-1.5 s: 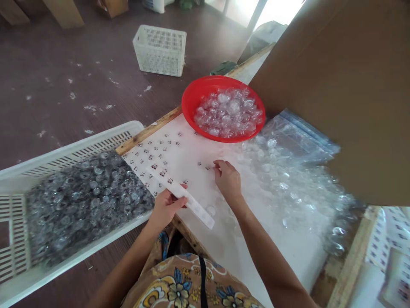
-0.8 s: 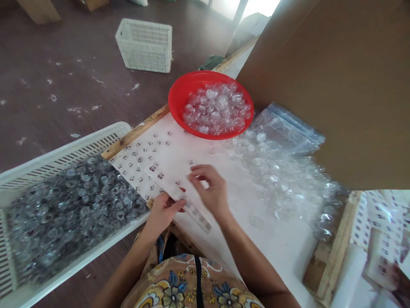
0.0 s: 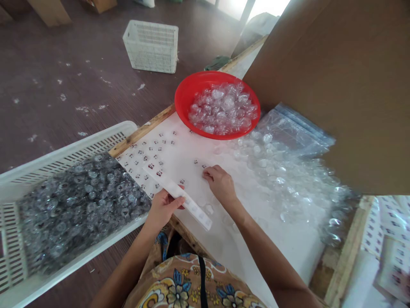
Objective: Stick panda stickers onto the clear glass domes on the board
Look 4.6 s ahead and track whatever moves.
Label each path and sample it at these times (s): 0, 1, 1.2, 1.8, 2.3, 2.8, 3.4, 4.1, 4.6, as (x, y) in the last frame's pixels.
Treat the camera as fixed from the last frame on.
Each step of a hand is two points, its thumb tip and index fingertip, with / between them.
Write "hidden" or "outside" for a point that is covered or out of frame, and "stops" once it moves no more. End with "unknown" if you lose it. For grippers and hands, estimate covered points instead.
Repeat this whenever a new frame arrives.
white panda sticker strip: (179, 196) (186, 196) (188, 194) (185, 198) (189, 197) (193, 203) (190, 199) (192, 202) (177, 197)
left hand: (186, 198)/(183, 190) (201, 207)/(194, 204) (200, 205)/(194, 200) (193, 202)/(190, 194) (200, 206)/(197, 198) (206, 214)/(199, 213) (199, 206)/(196, 198) (202, 208)/(199, 200) (188, 202)/(184, 194)
right hand: (207, 175)/(202, 174) (178, 180)/(177, 180) (192, 175)/(189, 177) (221, 173)/(218, 173) (197, 169)/(195, 163) (182, 177)/(184, 174) (226, 155)/(228, 158) (219, 162)/(219, 157) (188, 179)/(188, 160)

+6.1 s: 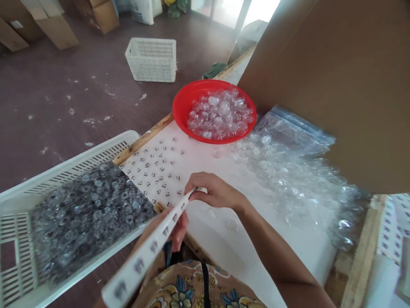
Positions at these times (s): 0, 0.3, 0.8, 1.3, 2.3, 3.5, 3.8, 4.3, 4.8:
white panda sticker strip: (163, 233) (153, 191) (150, 190) (141, 187) (152, 190) (147, 187) (156, 188) (149, 186) (146, 186)
left hand: (171, 207)/(182, 219) (175, 193)/(174, 185) (163, 188)/(162, 183) (154, 186)/(152, 181) (174, 188)/(172, 183) (167, 188)/(166, 182) (180, 188)/(178, 183) (167, 187)/(166, 181) (164, 186)/(163, 180)
right hand: (188, 197)/(186, 199) (186, 193)/(184, 189) (208, 180)/(206, 181) (210, 175)/(211, 175) (191, 185)/(189, 185) (208, 181)/(202, 179) (190, 188)/(186, 191) (216, 211)/(217, 214) (203, 197)/(200, 199)

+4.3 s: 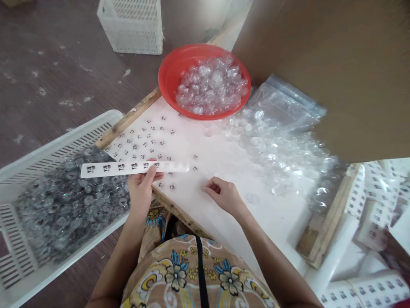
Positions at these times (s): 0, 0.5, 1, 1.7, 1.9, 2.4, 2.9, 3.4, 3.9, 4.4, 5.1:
white panda sticker strip: (136, 168) (132, 168) (129, 167) (131, 169) (132, 168) (132, 170) (166, 185) (183, 187) (183, 189) (177, 186) (179, 184)
left hand: (155, 168)/(154, 162) (151, 167)/(150, 161) (149, 165)/(148, 160) (150, 167)/(149, 163) (152, 167)/(150, 162) (151, 169)/(151, 165) (176, 192)/(179, 190) (193, 193)/(195, 193) (194, 196)/(197, 198) (193, 194)/(198, 193) (198, 192)/(201, 186)
right hand: (206, 189)/(207, 191) (194, 177)/(190, 179) (187, 179)/(185, 177) (192, 182)/(190, 185) (192, 183)/(189, 187) (196, 185)/(192, 189) (197, 183)/(193, 186) (194, 186)/(192, 187) (198, 184)/(200, 186) (201, 179)/(203, 184) (199, 177)/(202, 181)

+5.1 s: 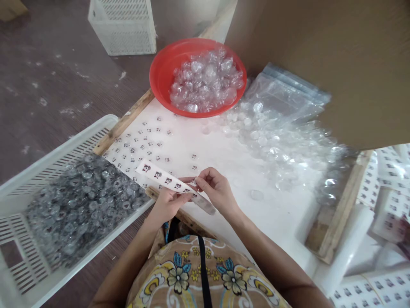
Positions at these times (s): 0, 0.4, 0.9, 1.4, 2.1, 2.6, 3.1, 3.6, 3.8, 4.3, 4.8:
white panda sticker strip: (176, 187) (183, 191) (183, 191) (168, 187) (156, 188) (152, 190) (148, 183) (154, 176) (156, 174) (162, 174) (161, 175)
left hand: (195, 194)/(199, 187) (188, 192)/(192, 189) (181, 186)/(183, 183) (178, 191)/(182, 187) (165, 193)/(170, 188) (162, 193)/(167, 189) (158, 187)/(161, 183) (168, 178)/(170, 173) (168, 176)/(169, 171) (169, 174)/(175, 168) (168, 175)/(172, 174)
right hand: (196, 178)/(200, 182) (196, 176)/(200, 179) (194, 179)/(198, 179) (199, 161)/(202, 163) (184, 153)/(183, 153) (191, 161)/(189, 148) (193, 165)/(190, 154) (217, 168)/(214, 158) (218, 173)/(214, 163) (181, 175)/(177, 178) (216, 151)/(215, 151)

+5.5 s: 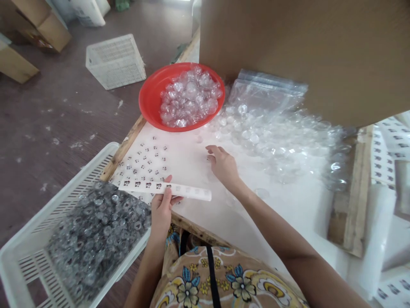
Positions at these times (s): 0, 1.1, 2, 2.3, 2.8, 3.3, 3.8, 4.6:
white panda sticker strip: (165, 188) (167, 190) (177, 195) (172, 194) (170, 195) (166, 194) (177, 198) (177, 194)
left hand: (170, 188)/(170, 177) (163, 188)/(173, 182) (189, 200)/(186, 207) (183, 199)/(184, 192) (183, 200)/(184, 193) (177, 198)/(178, 192) (189, 201)/(189, 206) (189, 200)/(190, 197)
right hand: (210, 157)/(204, 150) (210, 170)/(209, 170) (178, 193)/(176, 195) (206, 173)/(208, 174) (207, 181)/(205, 183) (203, 175)/(204, 158) (168, 187)/(167, 182) (193, 172)/(195, 174)

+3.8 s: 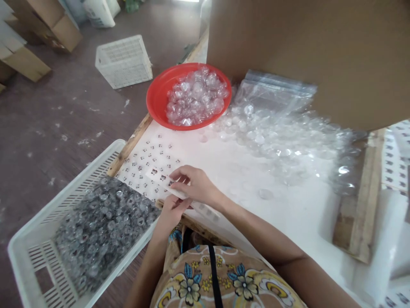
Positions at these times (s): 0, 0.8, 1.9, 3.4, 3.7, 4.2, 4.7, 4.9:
white panda sticker strip: (182, 195) (182, 191) (173, 191) (181, 190) (181, 195) (179, 209) (175, 232) (174, 243)
left hand: (193, 198)/(193, 203) (193, 197)/(194, 195) (186, 196)/(186, 190) (195, 197)/(193, 191) (195, 202)/(193, 195) (194, 216)/(192, 205) (191, 238)/(189, 223) (190, 249)/(187, 232)
right hand: (174, 183)/(173, 178) (199, 170)/(200, 171) (209, 165)/(208, 156) (245, 185)/(241, 176) (238, 185)/(236, 176) (252, 180)/(245, 182) (231, 196)/(229, 187) (230, 197)/(227, 191)

